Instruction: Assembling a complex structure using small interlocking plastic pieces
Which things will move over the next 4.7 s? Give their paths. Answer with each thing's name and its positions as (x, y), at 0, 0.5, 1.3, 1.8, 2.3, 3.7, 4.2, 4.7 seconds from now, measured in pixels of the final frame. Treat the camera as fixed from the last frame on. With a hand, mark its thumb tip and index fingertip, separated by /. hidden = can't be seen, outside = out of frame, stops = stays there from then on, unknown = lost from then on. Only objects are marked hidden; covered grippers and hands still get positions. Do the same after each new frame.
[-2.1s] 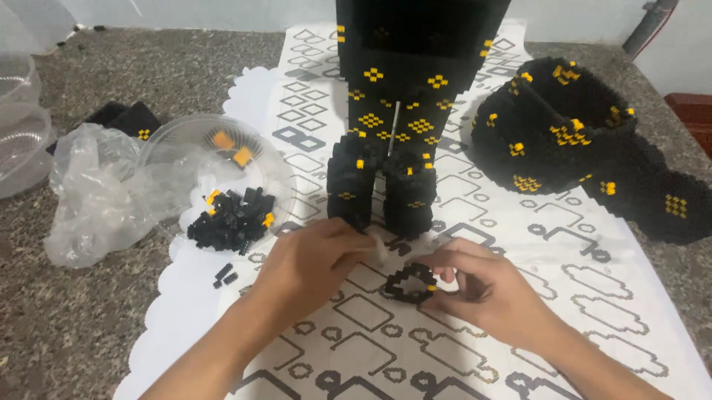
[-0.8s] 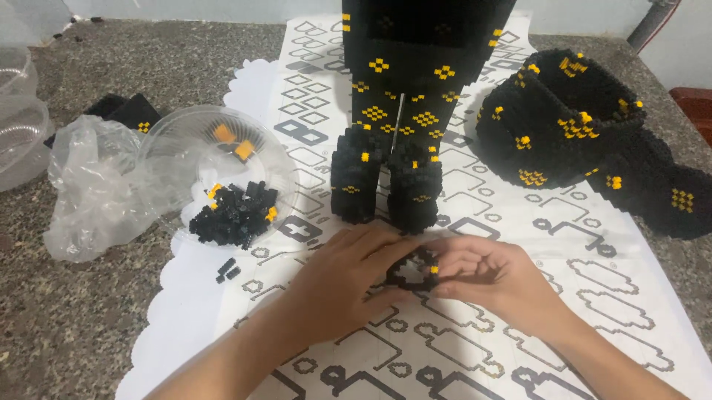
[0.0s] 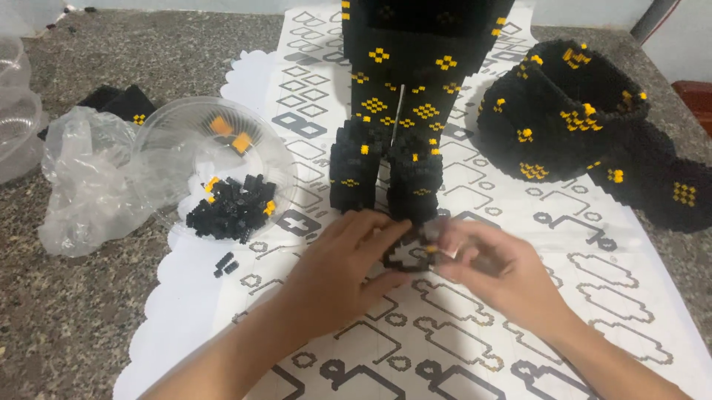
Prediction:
small black brick ring with a yellow brick: (411, 251) (389, 223) hidden hidden hidden (403, 275) stops
rounded black brick limb with yellow accents: (414, 180) (414, 177) (427, 230) (432, 232) (426, 233) (450, 196) (449, 198) (440, 189)
left hand: (409, 274)/(404, 224) (389, 239)/(372, 175) (389, 240)/(396, 190) (387, 239)/(392, 191) (399, 250)/(399, 194) (364, 184)/(302, 134) (396, 203)/(354, 152) (389, 188)/(347, 136)
right hand: (437, 268)/(441, 257) (413, 225)/(428, 150) (419, 258)/(444, 196) (426, 261)/(438, 204) (422, 283)/(435, 203) (431, 231)/(453, 174) (429, 231)/(452, 177) (423, 228)/(445, 166)

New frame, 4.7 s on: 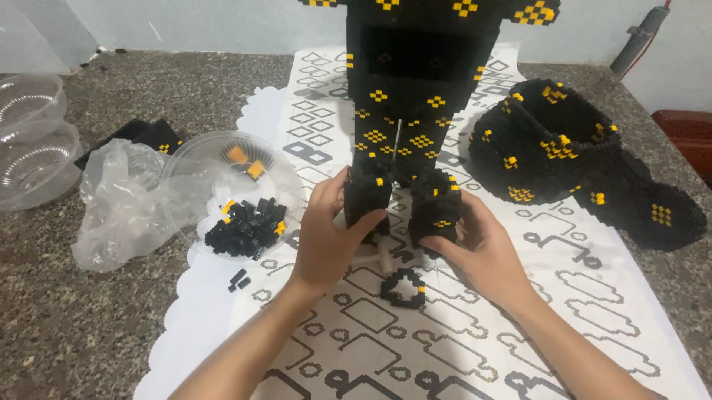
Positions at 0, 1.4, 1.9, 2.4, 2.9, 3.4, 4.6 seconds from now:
small black brick ring with a yellow brick: (403, 289) (428, 282) (434, 285) (420, 292) (418, 291) (418, 292) (411, 297)
left hand: (389, 209)/(351, 163) (364, 217)/(351, 181) (347, 201)/(333, 167) (249, 198)/(253, 223) (236, 293)/(249, 279) (270, 266)/(266, 276) (381, 279)/(387, 271)
right hand: (421, 245)/(440, 189) (430, 308)/(422, 263) (435, 306)/(425, 269) (428, 311)/(416, 276) (426, 311)/(412, 272) (428, 311)/(415, 276) (417, 302)/(407, 279)

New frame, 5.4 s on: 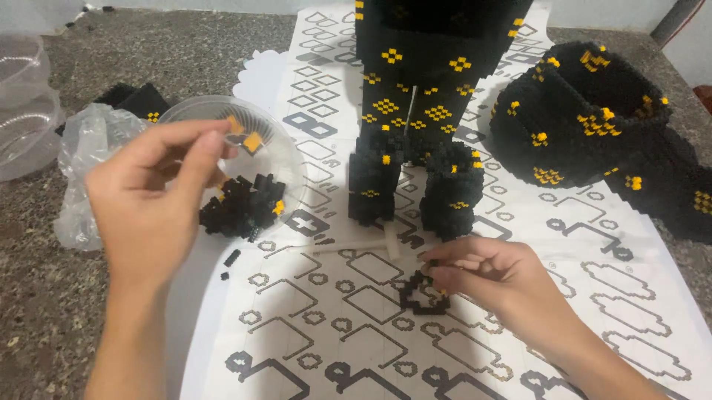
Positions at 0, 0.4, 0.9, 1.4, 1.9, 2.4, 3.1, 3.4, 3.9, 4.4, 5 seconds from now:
small black brick: (429, 264) (439, 257) (431, 279) (428, 272) (417, 280) (418, 275) stops
small black brick: hidden hidden hidden (368, 249) (404, 269) (405, 266) (417, 270) stops
left hand: (216, 136)/(222, 128) (263, 241)/(257, 222) (253, 241)/(253, 236) (367, 263)/(378, 257) (400, 279)/(413, 257) (402, 276)/(412, 257) (407, 270)/(412, 260) (409, 274)/(416, 261) stops
right hand: (436, 277)/(424, 263) (442, 270)/(430, 258) (434, 294)/(425, 280) (433, 278)/(421, 275) (427, 291)/(417, 277) (432, 282)/(420, 267) (432, 275)/(426, 258) stops

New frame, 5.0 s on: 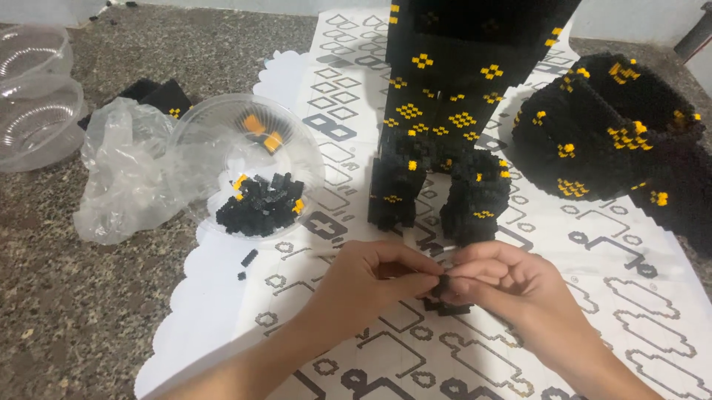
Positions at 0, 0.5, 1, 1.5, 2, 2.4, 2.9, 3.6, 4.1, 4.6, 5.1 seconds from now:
small black brick ring with a yellow brick: (446, 303) (446, 303) (446, 303) (446, 303) (456, 297) (467, 299) hidden hidden hidden hidden hidden
small white plastic mallet: (412, 247) (412, 247) (412, 247) (412, 247) (412, 247) (403, 249) (401, 267) (403, 280) (405, 277) (408, 278) (409, 267)
small black brick: (445, 282) (446, 281) (444, 280) (428, 288) (409, 297) (407, 293) (408, 292) (405, 297) (405, 295) stops
small black brick: (442, 280) (442, 279) (441, 278) (425, 286) (405, 296) (403, 291) (406, 289) hidden hidden hidden (405, 287)
left hand: (430, 282)/(440, 273) (434, 280)/(442, 274) (430, 280)/(439, 273) (411, 281)/(423, 278) (404, 288)/(414, 289) (393, 263)/(403, 249) (386, 267)/(398, 270) (408, 282)/(402, 293) (412, 279)/(388, 298) (415, 278)/(398, 297) (409, 271)/(416, 267)
right hand: (458, 285)/(450, 265) (455, 285)/(447, 267) (455, 286)/(447, 264) (441, 296)/(435, 275) (433, 313)/(434, 285) (445, 317)/(442, 278) (438, 319)/(417, 306) (444, 321)/(419, 309) (446, 323)/(416, 305) (446, 320)/(434, 324) (443, 324)/(417, 307)

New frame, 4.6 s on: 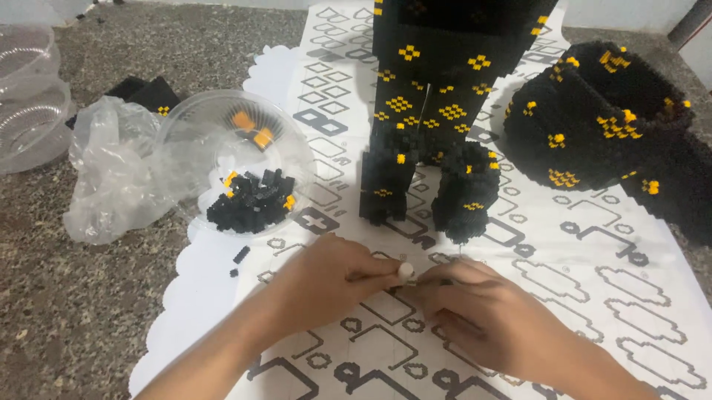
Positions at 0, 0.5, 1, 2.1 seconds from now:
left hand: (404, 272)/(388, 292) (397, 266)/(404, 262) (397, 267)/(392, 278) (406, 277)/(386, 297)
right hand: (434, 313)/(423, 318) (432, 318)/(406, 301) (431, 319)/(402, 297) (430, 319)/(414, 309)

